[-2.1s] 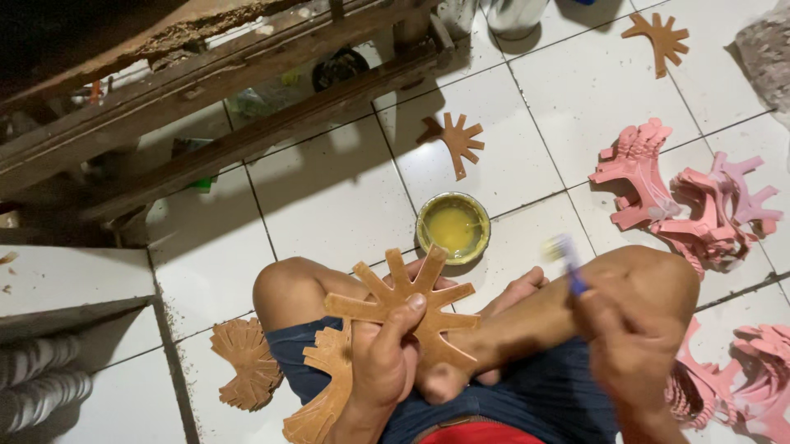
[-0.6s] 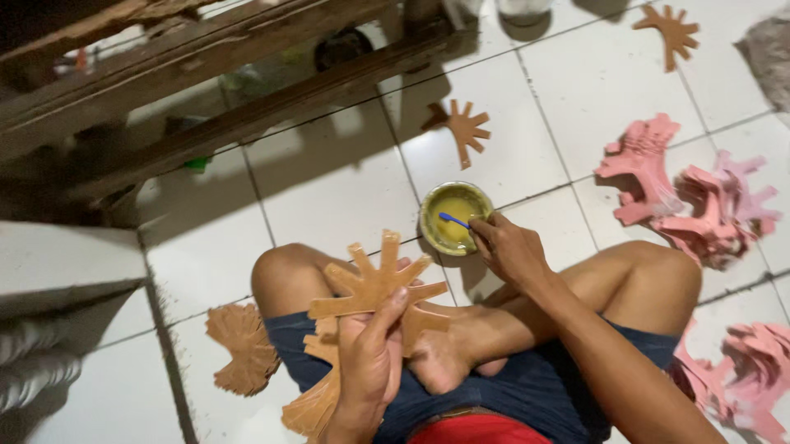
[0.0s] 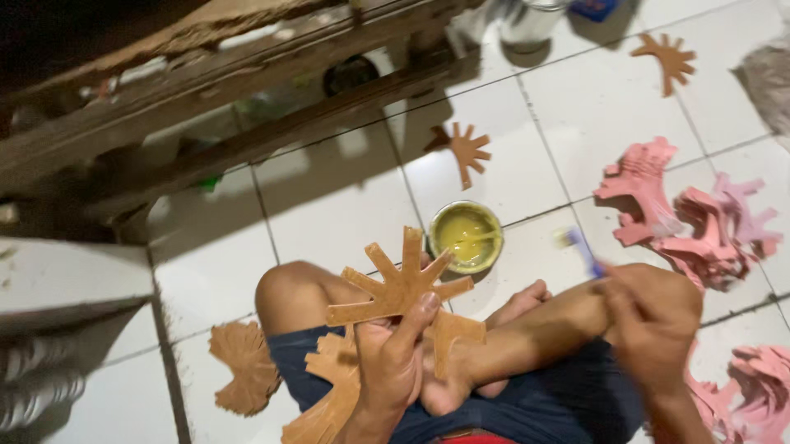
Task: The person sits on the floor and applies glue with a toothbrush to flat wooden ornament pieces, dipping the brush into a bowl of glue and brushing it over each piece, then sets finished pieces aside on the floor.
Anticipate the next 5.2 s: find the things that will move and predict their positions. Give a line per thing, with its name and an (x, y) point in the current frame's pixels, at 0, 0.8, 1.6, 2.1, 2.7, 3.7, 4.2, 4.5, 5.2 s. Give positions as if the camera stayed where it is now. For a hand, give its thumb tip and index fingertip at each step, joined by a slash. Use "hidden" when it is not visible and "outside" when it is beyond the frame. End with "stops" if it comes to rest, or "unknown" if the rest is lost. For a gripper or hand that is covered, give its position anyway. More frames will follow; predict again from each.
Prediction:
blue toothbrush: (588, 257) (513, 290) (619, 250) (513, 281) (552, 255) (649, 229) (626, 251) (610, 257) (605, 252)
tan spoked ornament piece: (405, 292) (427, 295) (416, 284) (414, 281) (433, 265) (616, 109) (651, 67) (666, 57) (661, 60)
left hand: (427, 301)/(423, 275) (445, 300)/(439, 261) (439, 300)/(420, 247) (444, 289)/(438, 253) (453, 284)/(453, 256) (579, 122)/(577, 127) (624, 79)/(621, 86) (632, 68)/(633, 76) (628, 70)/(627, 77)
right hand: (607, 278)/(606, 267) (541, 320)/(530, 297) (618, 281)/(605, 272) (535, 316)/(532, 293) (573, 284)/(564, 270) (655, 241)/(645, 229) (630, 262)/(618, 250) (614, 270)/(604, 257) (606, 270)/(599, 258)

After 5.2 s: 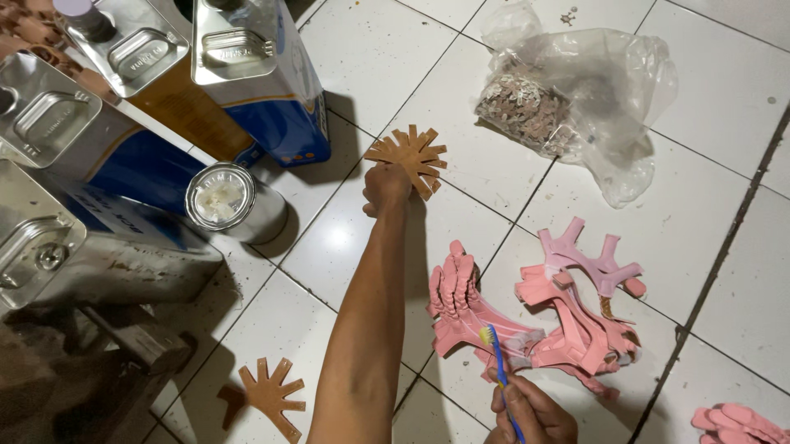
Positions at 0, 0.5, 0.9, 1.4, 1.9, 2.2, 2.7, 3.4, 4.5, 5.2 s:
blue toothbrush: (500, 370) (501, 356) (487, 341) (477, 343) (476, 346) (477, 347) (476, 349) (474, 358) (476, 359) (499, 346)
tan spoked ornament piece: (267, 395) (267, 395) (267, 395) (272, 381) (272, 375) (355, 267) (396, 167) stops
left hand: (395, 168)/(402, 169) (361, 247)/(355, 234) (241, 377)/(240, 378) (290, 376)/(285, 387) (272, 374)/(275, 368) (348, 275)/(352, 276) (388, 180)/(391, 180) (387, 175)/(383, 187) (388, 177)/(391, 183) (223, 401)/(196, 354)
right hand: (513, 397)/(500, 380) (514, 373)/(495, 364) (501, 370)/(485, 354) (491, 372)/(481, 355) (492, 376)/(481, 357) (492, 380)/(481, 362) (493, 383)/(482, 363) (491, 391)/(482, 370) (491, 394)/(479, 372) (482, 358)/(480, 366)

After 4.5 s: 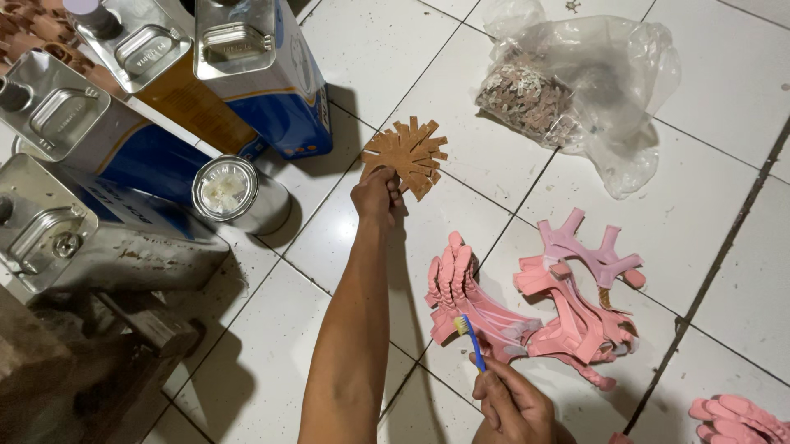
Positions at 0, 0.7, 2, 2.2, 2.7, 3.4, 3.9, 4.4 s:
blue toothbrush: (475, 348) (497, 336) outside outside outside outside outside outside
left hand: (390, 169)/(392, 175) (229, 383)/(204, 339) outside outside outside outside outside outside
right hand: (489, 382)/(478, 360) (479, 347)/(478, 355) outside outside outside outside outside outside

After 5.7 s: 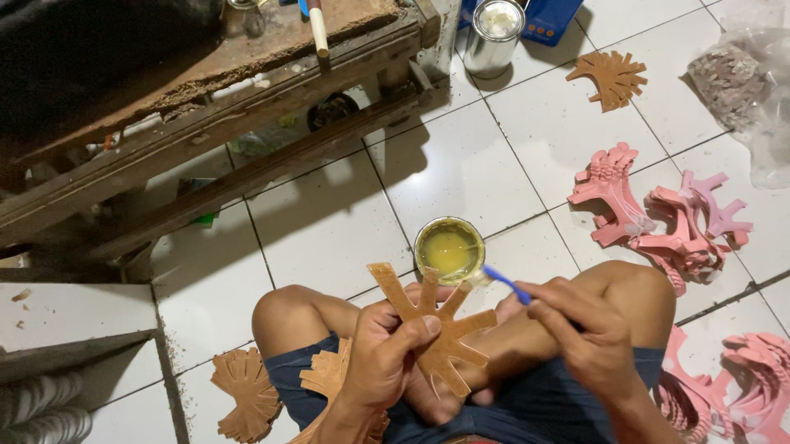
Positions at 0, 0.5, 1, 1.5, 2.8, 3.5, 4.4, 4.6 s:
blue toothbrush: (509, 284) (497, 292) (541, 279) (507, 293) (596, 229) (501, 286) (497, 291) (513, 285)
tan spoked ornament piece: (434, 333) (440, 336) (419, 320) (419, 321) (390, 306) (412, 320) (405, 306) (407, 304)
left hand: (432, 322)/(448, 296) (434, 324)/(452, 300) (431, 326)/(441, 300) (429, 324)/(447, 292) (416, 312)/(416, 294) (436, 334)/(436, 287) (432, 307)/(426, 271) (432, 308)/(425, 268)
right hand: (535, 313)/(521, 289) (537, 305)/(522, 285) (565, 300)/(552, 285) (526, 314)/(516, 292) (611, 260)/(608, 250) (520, 297)/(512, 271) (519, 310)/(511, 286) (525, 310)/(517, 287)

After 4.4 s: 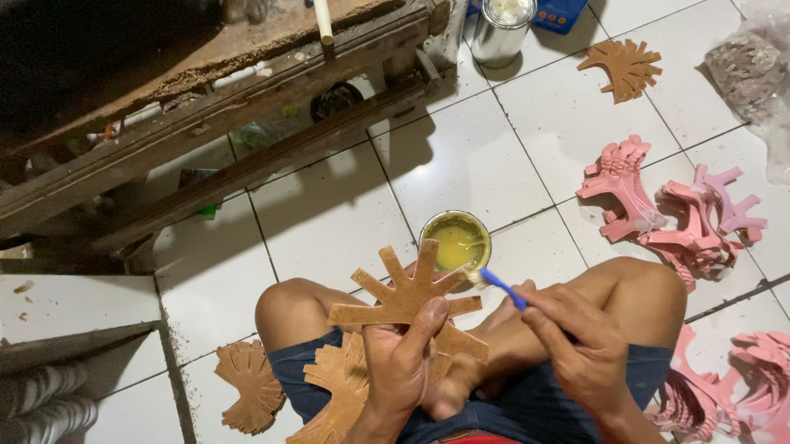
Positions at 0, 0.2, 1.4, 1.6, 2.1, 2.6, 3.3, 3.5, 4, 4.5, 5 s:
blue toothbrush: (505, 289) (522, 282) (516, 288) (505, 260) (510, 274) (488, 283) (493, 269) (487, 291) (563, 232) (645, 223) (632, 229)
tan spoked ornament piece: (411, 303) (413, 301) (409, 283) (411, 283) (414, 283) (392, 269) (394, 268) (392, 267) (415, 249) (533, 161) (586, 95)
left hand: (438, 305)/(433, 268) (438, 306)/(431, 265) (434, 289)/(429, 262) (433, 291)/(431, 264) (445, 294)/(432, 252) (427, 276)/(433, 260) (426, 276)/(428, 256) (424, 275)/(426, 256) (436, 271)/(439, 254) (506, 192)/(496, 196) (554, 112)/(552, 118)
right hand: (527, 308)/(519, 284) (533, 308)/(525, 285) (530, 311)/(523, 287) (534, 292)/(527, 270) (504, 299)/(498, 290) (510, 310)/(502, 289) (518, 303)/(511, 281) (517, 307)/(511, 284) (575, 256)/(563, 243) (657, 232)/(633, 222) (655, 239)/(621, 226)

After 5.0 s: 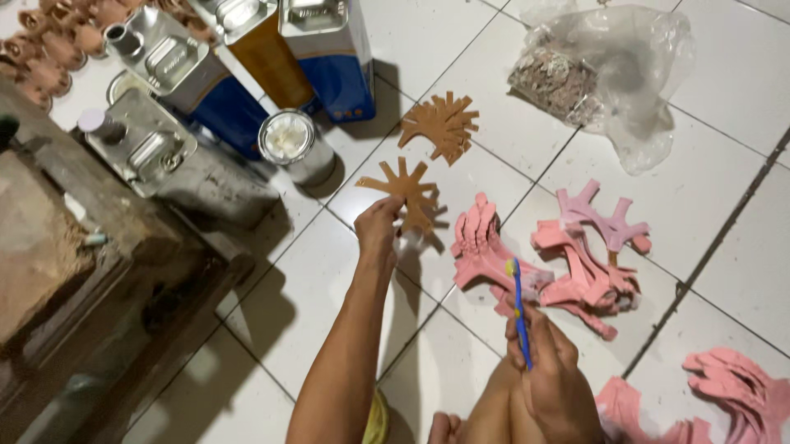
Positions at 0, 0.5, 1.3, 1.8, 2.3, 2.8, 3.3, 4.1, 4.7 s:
blue toothbrush: (518, 308) (516, 322) (505, 326) (506, 326) (506, 328) (501, 299) (388, 354) (383, 375) (364, 397)
tan spoked ornament piece: (405, 189) (422, 131) (429, 133) stops
left hand: (397, 200)/(402, 202) (414, 147)/(417, 153) (409, 148)/(410, 159) (415, 151)/(418, 160) (416, 149)/(421, 156) (385, 226)/(375, 211) outside outside outside
right hand: (543, 318)/(510, 304) (545, 332)/(507, 320) (527, 340)/(499, 327) (527, 340)/(501, 328) (527, 339)/(498, 327) (513, 312)/(495, 297) (412, 371)/(404, 354) (402, 385)/(396, 375) (383, 407)/(377, 394)

